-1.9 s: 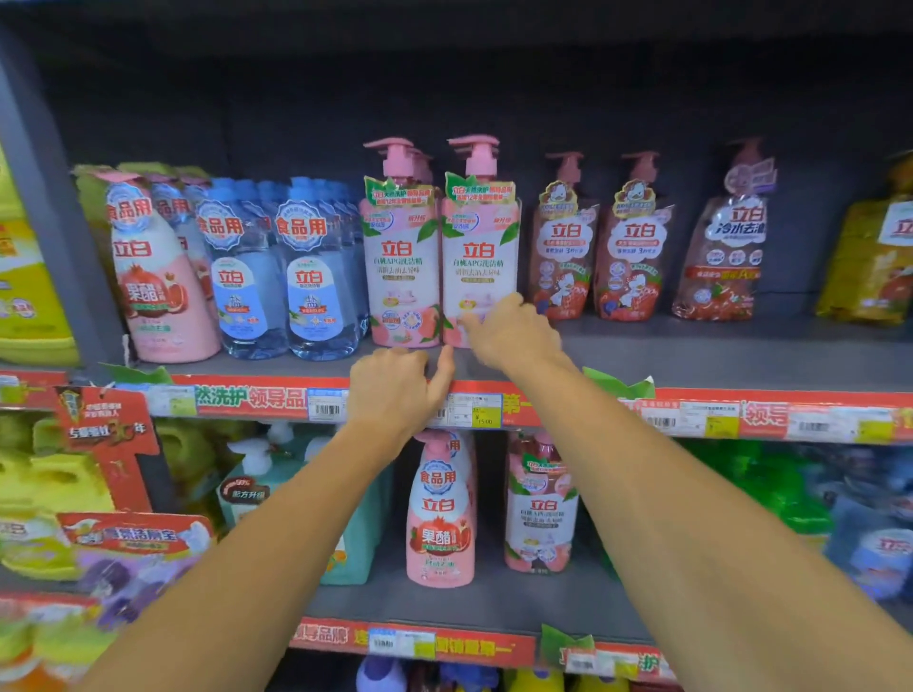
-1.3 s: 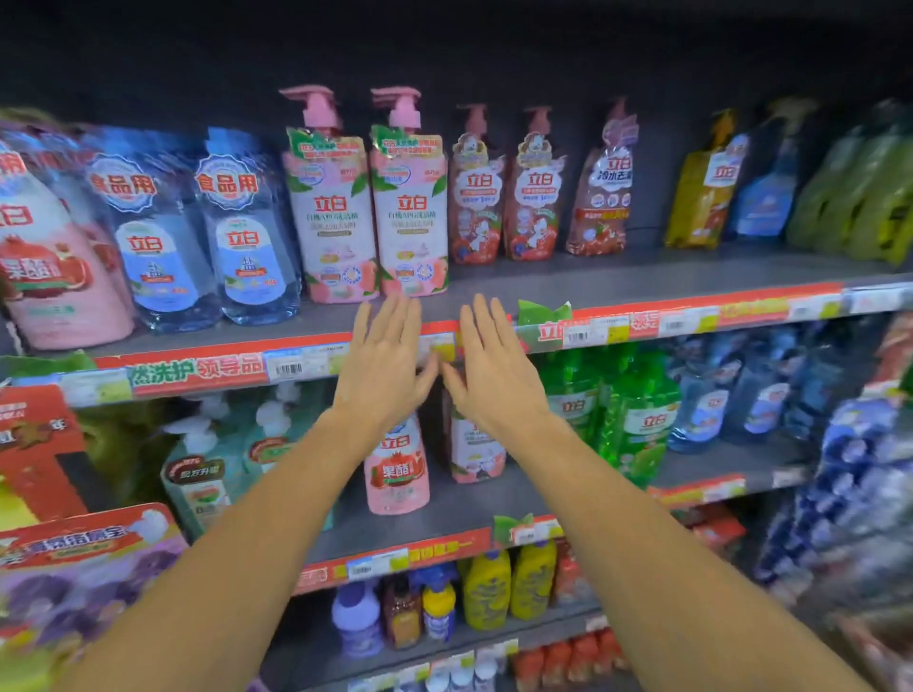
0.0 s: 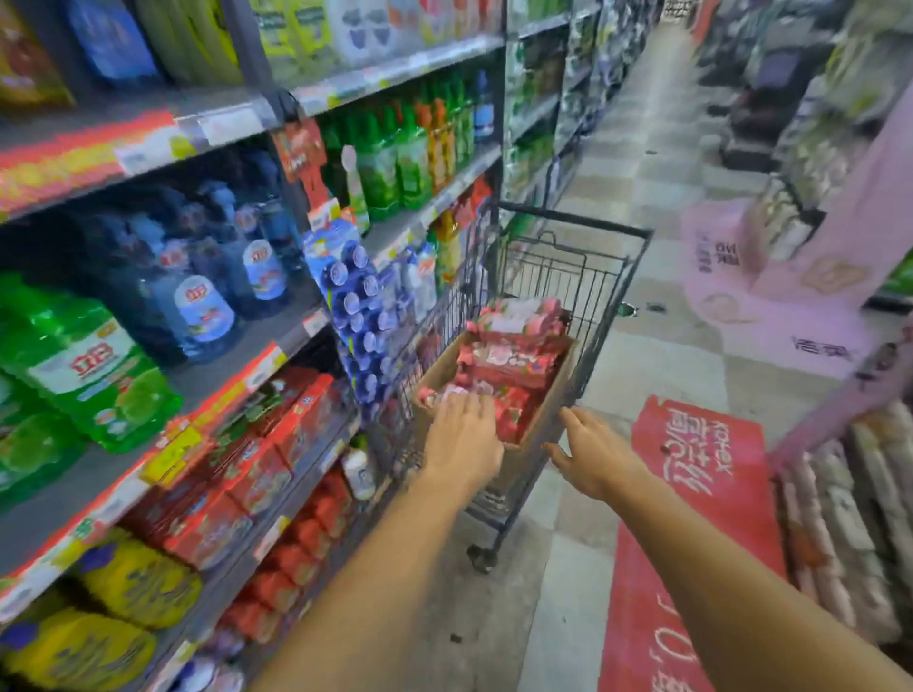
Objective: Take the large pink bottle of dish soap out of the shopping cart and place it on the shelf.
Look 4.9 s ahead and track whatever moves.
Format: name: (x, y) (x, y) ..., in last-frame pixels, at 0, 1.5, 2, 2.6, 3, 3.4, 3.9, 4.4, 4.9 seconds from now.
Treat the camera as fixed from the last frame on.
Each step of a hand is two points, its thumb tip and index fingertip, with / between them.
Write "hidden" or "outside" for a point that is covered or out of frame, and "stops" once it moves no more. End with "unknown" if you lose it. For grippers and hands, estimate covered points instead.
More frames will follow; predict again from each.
large pink peach dish soap bottle: (514, 325) (514, 325) (507, 322) (518, 328) (523, 328) (510, 312) (485, 332) (466, 404) hidden
large pink peach dish soap bottle: (524, 308) (524, 308) (516, 307) (531, 313) (535, 317) (521, 302) (492, 299) (437, 325) outside
left hand: (491, 435)/(480, 391) (529, 312)/(512, 308) (517, 312)/(496, 325) (534, 314)/(521, 326) (542, 316)/(526, 326) (530, 305)/(506, 307) (510, 328)/(472, 339) (514, 390)/(441, 432) unknown
right hand: (549, 441)/(559, 408) (543, 299)/(543, 296) (517, 303)/(523, 296) (524, 311)/(538, 304) (538, 311)/(533, 312) (530, 302)/(519, 290) (514, 302)/(485, 288) (498, 341)/(418, 307) (55, 515)/outside

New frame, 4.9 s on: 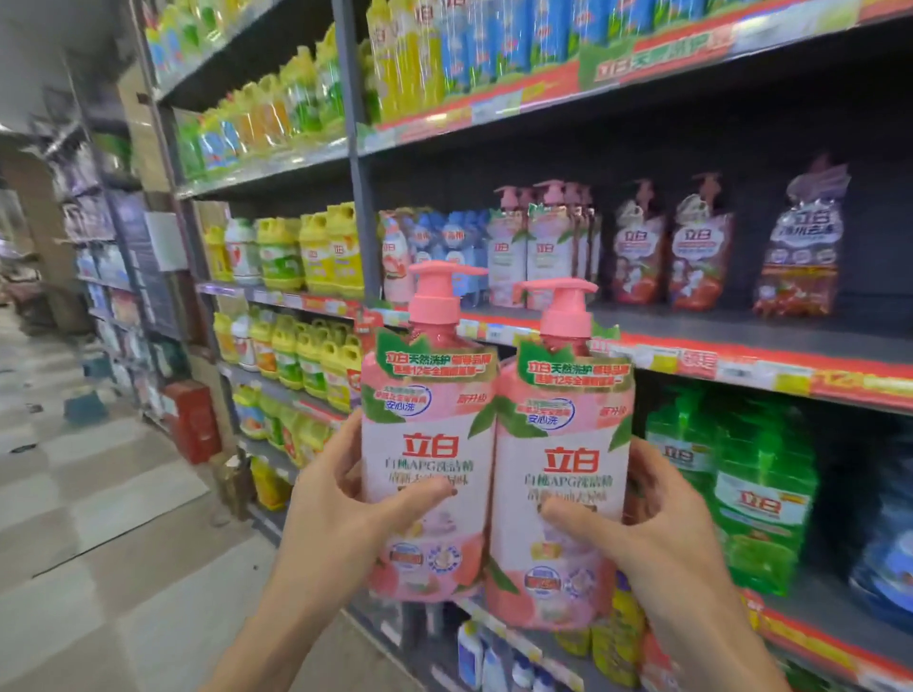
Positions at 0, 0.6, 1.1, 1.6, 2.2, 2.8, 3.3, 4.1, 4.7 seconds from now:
large pink peach dish soap bottle: (427, 449) (445, 274) (478, 233) (490, 249) stops
large pink peach dish soap bottle: (559, 468) (523, 285) (536, 240) (544, 258) (547, 259) (543, 256) (544, 257) (542, 256) (537, 254)
left hand: (449, 499)/(422, 425) (453, 292)/(446, 266) (479, 245)/(480, 229) (488, 263)/(492, 247) (491, 262)/(487, 251) (509, 277)/(479, 247) (504, 277)/(484, 253) (494, 309)/(473, 290) (497, 316)/(476, 293)
right hand: (546, 521)/(587, 450) (503, 307)/(541, 277) (521, 257)/(546, 234) (529, 276)/(556, 252) (535, 277)/(560, 254) (512, 278)/(557, 257) (517, 279)/(561, 259) (520, 287)/(558, 277) (523, 299)/(559, 288)

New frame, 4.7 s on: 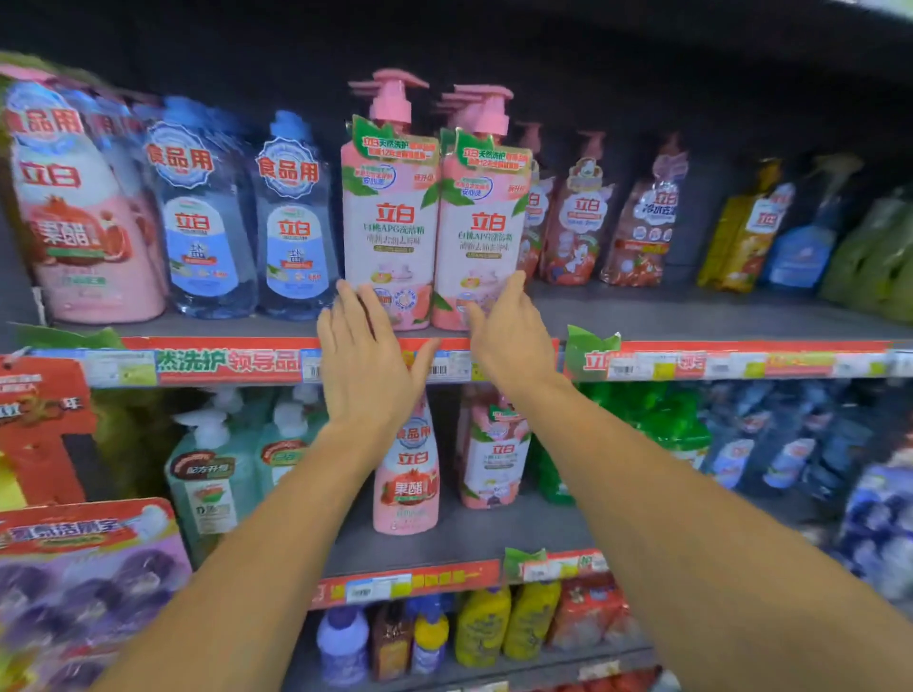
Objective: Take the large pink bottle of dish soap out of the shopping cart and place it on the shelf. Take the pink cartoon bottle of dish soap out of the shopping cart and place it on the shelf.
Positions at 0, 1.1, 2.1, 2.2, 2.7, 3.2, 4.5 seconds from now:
left hand: (430, 337)/(356, 293) outside outside outside outside outside outside
right hand: (469, 302)/(514, 281) outside outside outside outside outside outside

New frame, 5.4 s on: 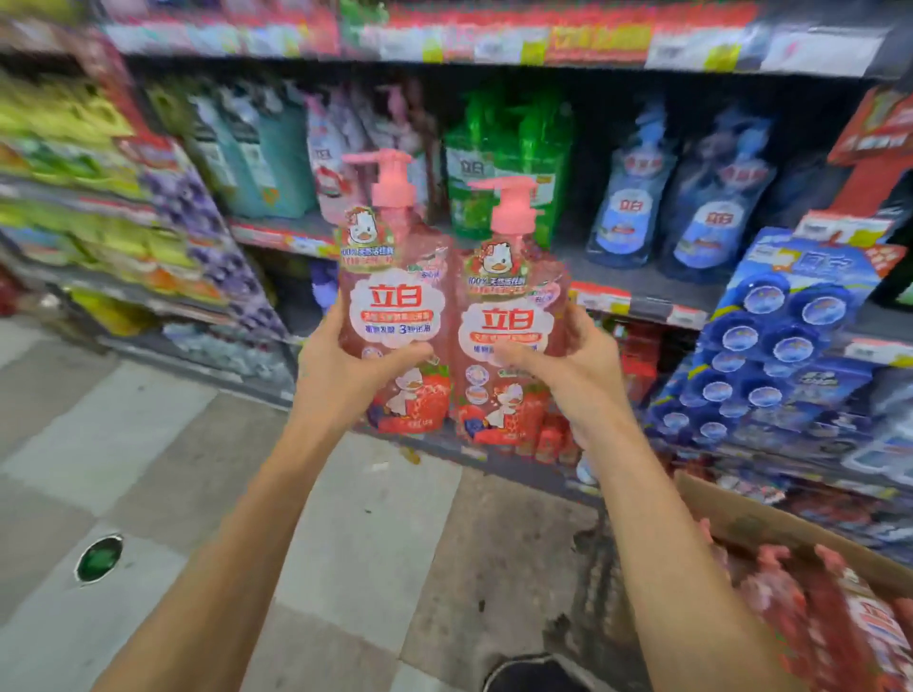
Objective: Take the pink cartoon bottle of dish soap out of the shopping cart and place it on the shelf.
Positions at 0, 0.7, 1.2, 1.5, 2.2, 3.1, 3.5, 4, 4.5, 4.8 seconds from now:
pink cartoon duck dish soap bottle: (397, 307) (179, 28) outside outside outside outside outside outside outside outside
pink cartoon duck dish soap bottle: (509, 325) (289, 31) outside outside outside outside stops
left hand: (432, 350)/(387, 300) (207, 66)/(174, 19) outside outside outside outside outside outside outside outside
right hand: (489, 355)/(521, 313) (287, 59)/(303, 15) outside outside outside outside outside outside outside outside

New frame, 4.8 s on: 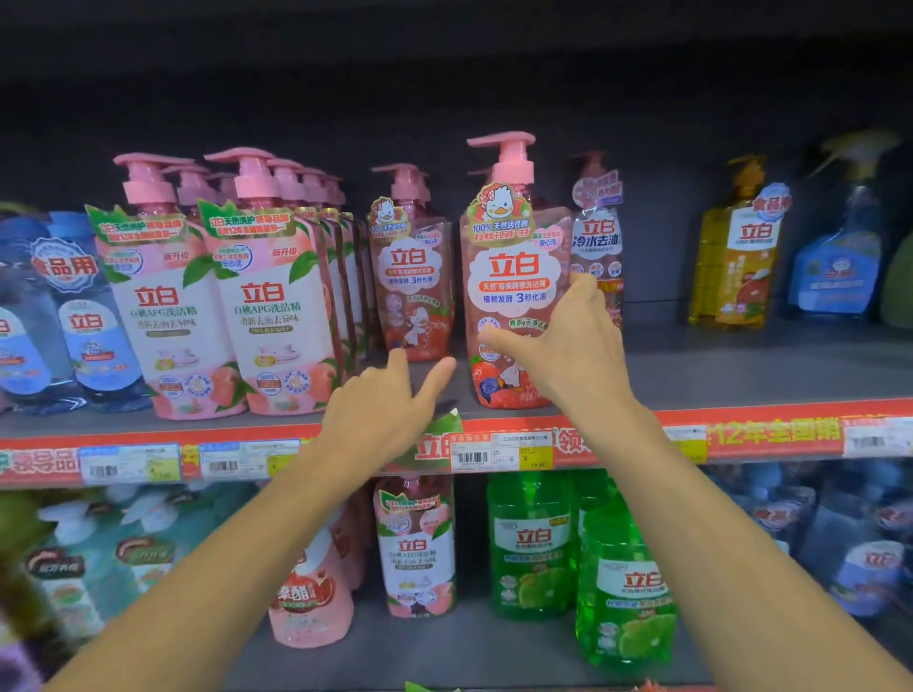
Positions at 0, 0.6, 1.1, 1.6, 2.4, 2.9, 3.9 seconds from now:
pink cartoon duck dish soap bottle: (515, 282) (503, 272) (497, 266) (491, 270) stops
left hand: (447, 363)/(403, 361) (452, 381)/(411, 404) (448, 380)/(407, 394) (449, 380)/(407, 378) outside/(589, 646) outside unknown
right hand: (483, 331)/(557, 290) (483, 322)/(535, 285) (489, 334)/(538, 280) (493, 336)/(529, 336) outside/(742, 685) outside unknown

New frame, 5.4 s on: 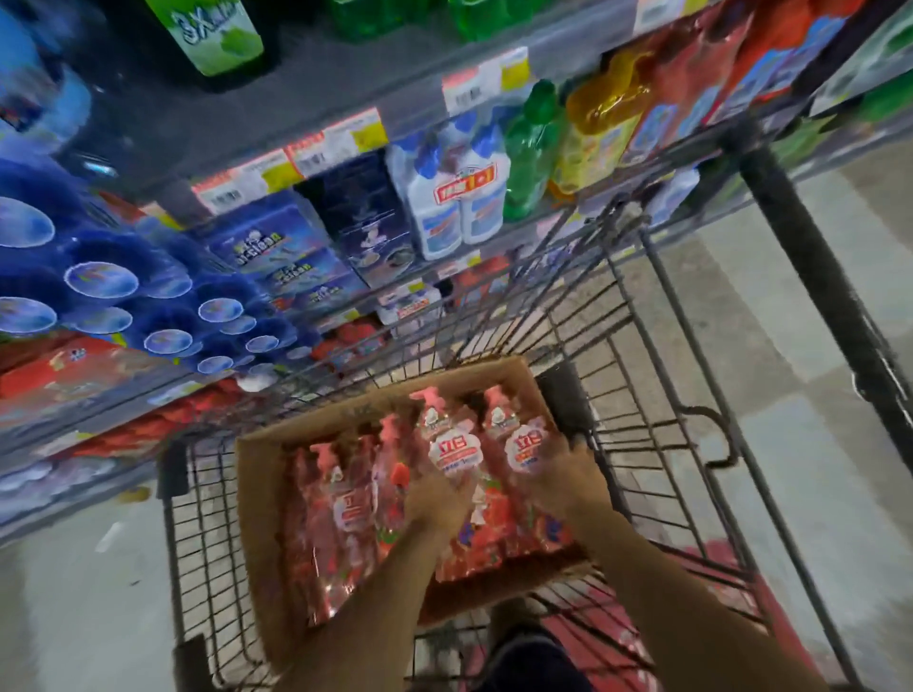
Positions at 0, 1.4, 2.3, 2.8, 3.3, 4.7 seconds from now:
pink cartoon duck dish soap bottle: (461, 478) (321, 583) hidden hidden hidden hidden
pink cartoon duck dish soap bottle: (528, 464) (420, 537) hidden hidden hidden hidden
left hand: (477, 465)/(433, 459) (353, 613)/(305, 562) unknown
right hand: (504, 470)/(552, 439) (406, 591)/(429, 519) unknown

